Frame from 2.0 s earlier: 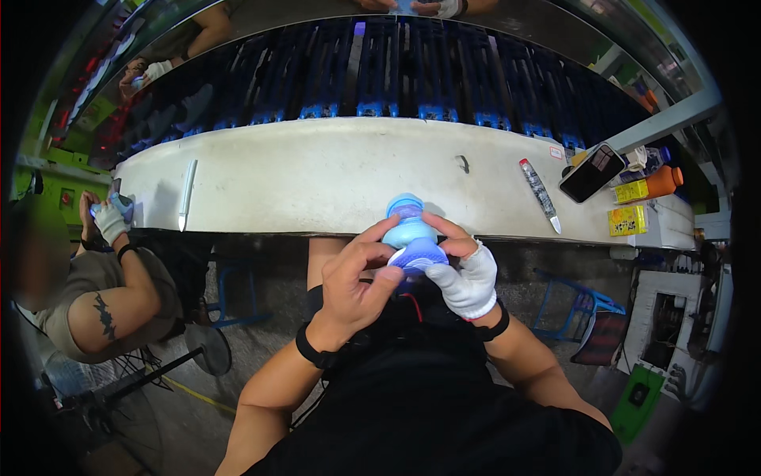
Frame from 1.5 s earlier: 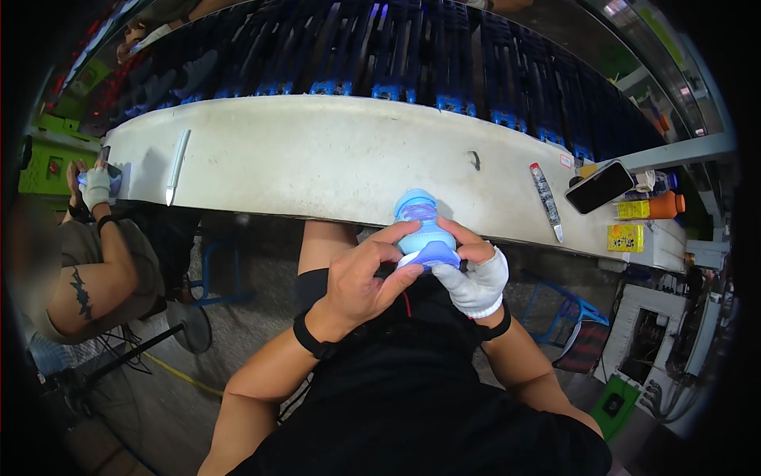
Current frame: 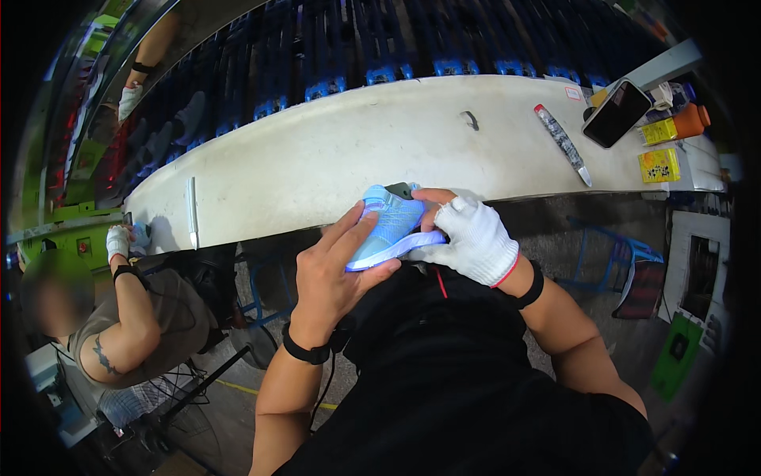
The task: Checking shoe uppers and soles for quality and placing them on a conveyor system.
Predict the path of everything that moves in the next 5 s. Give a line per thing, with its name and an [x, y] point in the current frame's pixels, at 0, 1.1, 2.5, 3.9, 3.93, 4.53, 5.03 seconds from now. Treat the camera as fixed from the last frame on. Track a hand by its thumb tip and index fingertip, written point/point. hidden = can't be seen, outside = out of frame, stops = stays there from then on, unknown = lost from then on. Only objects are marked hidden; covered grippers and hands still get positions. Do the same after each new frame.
light blue shoe upper: [388, 221] [415, 209] [367, 184] [365, 226] [365, 227] [409, 197] [647, 14]
purple and white shoe sole: [398, 249] [435, 238] [402, 165] [388, 239] [387, 240] [433, 242] [650, 108]
left hand: [400, 262]/[371, 215] [441, 243]/[421, 232] [387, 218]/[363, 168] [381, 259]/[342, 232] [375, 255]/[337, 233] [318, 200]/[321, 189] [317, 173]/[313, 178]
right hand: [418, 251]/[431, 228] [424, 262]/[445, 204] [405, 152]/[395, 133] [404, 237]/[399, 193] [402, 243]/[397, 198] [416, 260]/[440, 166] unknown

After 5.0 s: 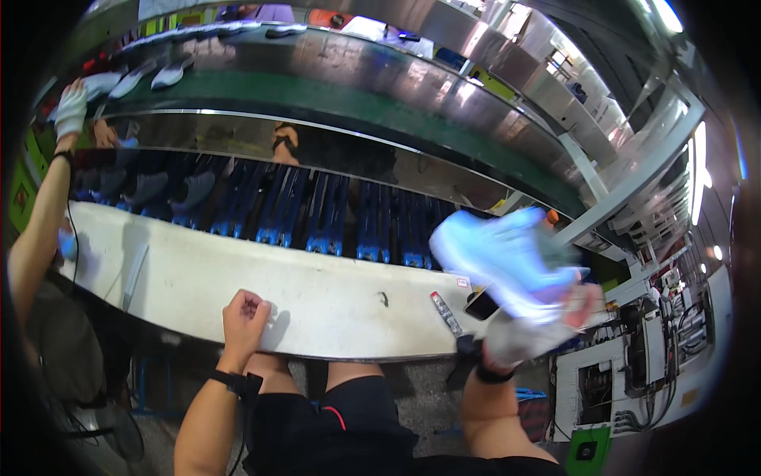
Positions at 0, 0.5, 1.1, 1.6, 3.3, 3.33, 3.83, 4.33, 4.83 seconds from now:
light blue shoe upper: [505, 252] [504, 2] [504, 2] [504, 2] hidden hidden hidden hidden hidden
purple and white shoe sole: [499, 289] [495, 18] hidden hidden hidden hidden hidden hidden hidden
light blue shoe upper: [194, 192] [194, 192] [163, 184] [190, 194] [339, 304] [343, 304] [390, 329] stops
purple and white shoe sole: [170, 75] [170, 75] hidden hidden [302, 125] [320, 141] [430, 314] [389, 355] [385, 351]
left hand: [266, 303]/[261, 306] [258, 299]/[253, 302] [152, 202]/[145, 173] [223, 222]/[221, 204] [325, 283]/[316, 268] [336, 289]/[329, 271] [379, 346]/[393, 328] [375, 364]/[362, 359] [374, 361]/[355, 357]
right hand: [548, 308]/[584, 282] [407, 113]/[425, 101] [385, 99]/[391, 103] [399, 110]/[401, 109] [320, 153]/[326, 142] [343, 173]/[347, 165] [433, 319]/[434, 310] [383, 368]/[389, 354] [376, 365]/[390, 354]

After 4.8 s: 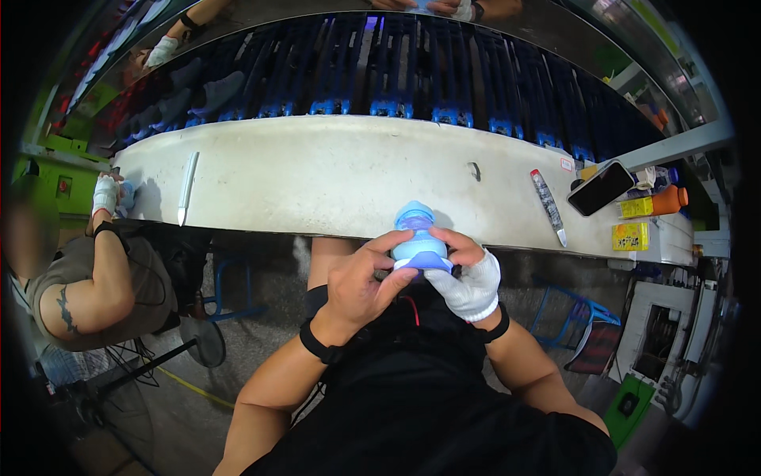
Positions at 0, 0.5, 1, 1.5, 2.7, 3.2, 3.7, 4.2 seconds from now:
light blue shoe upper: [417, 236] [386, 241] [379, 250] [426, 244] [351, 213] [408, 202] [385, 257] [325, 273]
purple and white shoe sole: [423, 262] [379, 269] [383, 272] [445, 273] [398, 198] [431, 197] [413, 274] [350, 283]
left hand: [416, 269]/[390, 261] [388, 288]/[373, 213] [371, 287]/[358, 231] [418, 279]/[416, 263] [362, 245]/[348, 195] [411, 236]/[387, 189] [383, 295]/[381, 230] [338, 298]/[305, 268]
right hand: [421, 273]/[444, 259] [387, 282]/[402, 267] [398, 269]/[413, 251] [419, 291]/[441, 247] [409, 182]/[392, 164] [449, 175]/[412, 161] [402, 275]/[402, 214] [358, 287]/[358, 246]

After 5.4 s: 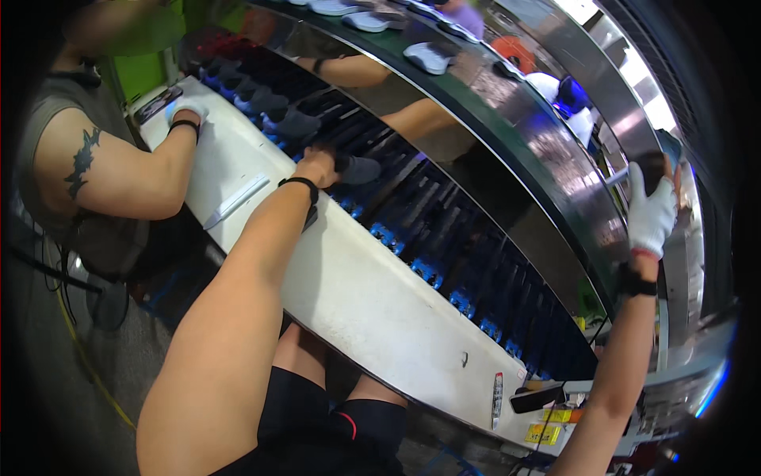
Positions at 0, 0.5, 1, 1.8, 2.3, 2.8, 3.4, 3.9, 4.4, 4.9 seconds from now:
light blue shoe upper: [353, 170] [354, 183] [387, 338] [448, 396] [446, 397] [437, 391] [403, 382] [457, 409] [439, 406] [431, 410]
purple and white shoe sole: [430, 57] [430, 57] [496, 125] [444, 428] [434, 415] [423, 404] [392, 398] [447, 425] [433, 426] [429, 437]
left hand: [339, 181]/[330, 150] [347, 176]/[346, 189] [392, 327]/[409, 305] [410, 404]/[411, 391] [415, 416]/[402, 402] [397, 404]/[395, 376] [373, 404]/[385, 363] [401, 413]/[425, 398] [404, 419]/[403, 406] [402, 430]/[404, 418]
right hand: [626, 172]/[657, 162] [401, 110]/[430, 84] [495, 185]/[507, 178] [441, 430]/[441, 414] [414, 416]/[433, 414] [402, 405]/[424, 410] [383, 400]/[404, 393] [404, 436]/[459, 404] [397, 432]/[441, 404] [394, 445]/[429, 422]

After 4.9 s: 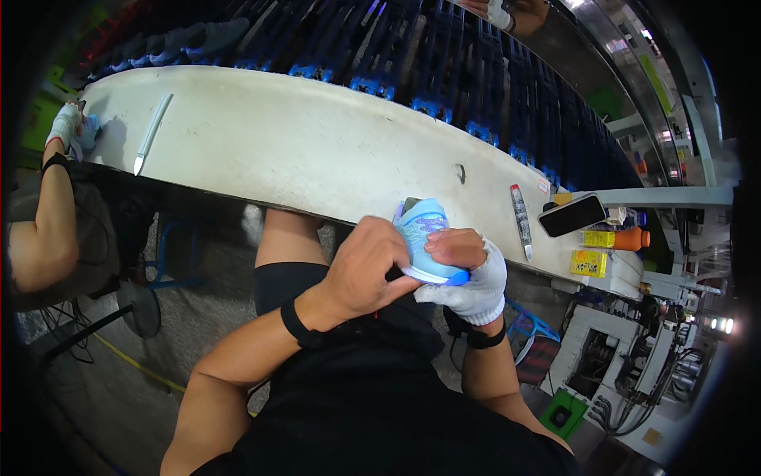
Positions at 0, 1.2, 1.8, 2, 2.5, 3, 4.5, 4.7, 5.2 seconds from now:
light blue shoe upper: [424, 237] [364, 174] [429, 182] [446, 203] [350, 232] [422, 221] hidden hidden hidden
purple and white shoe sole: [438, 277] [419, 169] [450, 181] [464, 203] [352, 255] [432, 258] hidden hidden hidden
light blue shoe upper: [218, 38] [218, 38] [218, 38] [218, 38] [218, 38] [218, 38] [335, 178] [336, 182] [384, 216]
left hand: [416, 278]/[405, 260] [365, 207]/[350, 157] [409, 210]/[402, 165] [413, 224]/[423, 180] [333, 279]/[347, 210] [382, 219]/[378, 158] [373, 185]/[381, 158] [382, 193]/[404, 167] [369, 240]/[381, 208]
right hand: [410, 300]/[438, 258] [436, 152]/[420, 136] [476, 161]/[441, 141] [495, 183]/[452, 136] [370, 249]/[386, 211] [399, 272]/[450, 209] outside outside [497, 210]/[489, 190]

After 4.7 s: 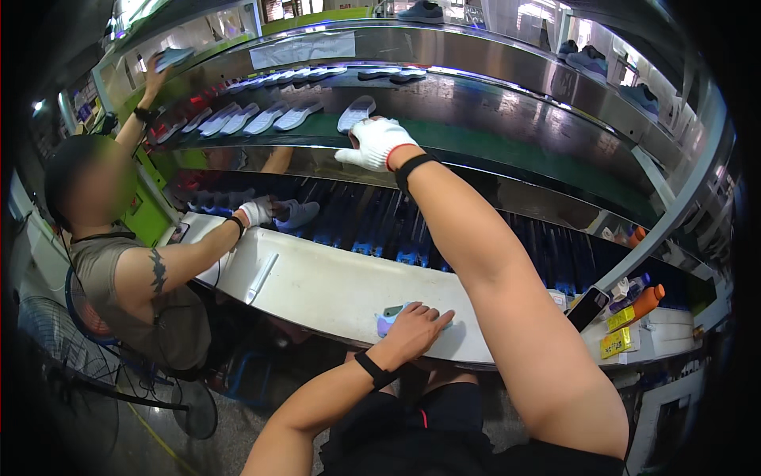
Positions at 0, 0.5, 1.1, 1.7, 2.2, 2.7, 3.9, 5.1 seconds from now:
light blue shoe upper: [407, 321] [435, 328] [438, 336] [431, 334] [406, 342] [391, 353] [422, 353] [399, 330]
purple and white shoe sole: [356, 114] [482, 326] [439, 365] [427, 367] [400, 366] [390, 373] [440, 389] [429, 336]
left hand: [436, 331]/[449, 311] [429, 355]/[435, 332] [431, 371]/[417, 362] [416, 361]/[400, 358] [396, 378]/[389, 330] [379, 376]/[366, 331] [431, 398]/[427, 386] [414, 358]/[414, 314]
right hand: [340, 159]/[357, 138] [499, 317]/[497, 309] [438, 374]/[453, 363] [428, 370]/[449, 370] [412, 377]/[427, 365] [399, 376]/[413, 365] [409, 406]/[432, 366] [399, 358]/[411, 304]

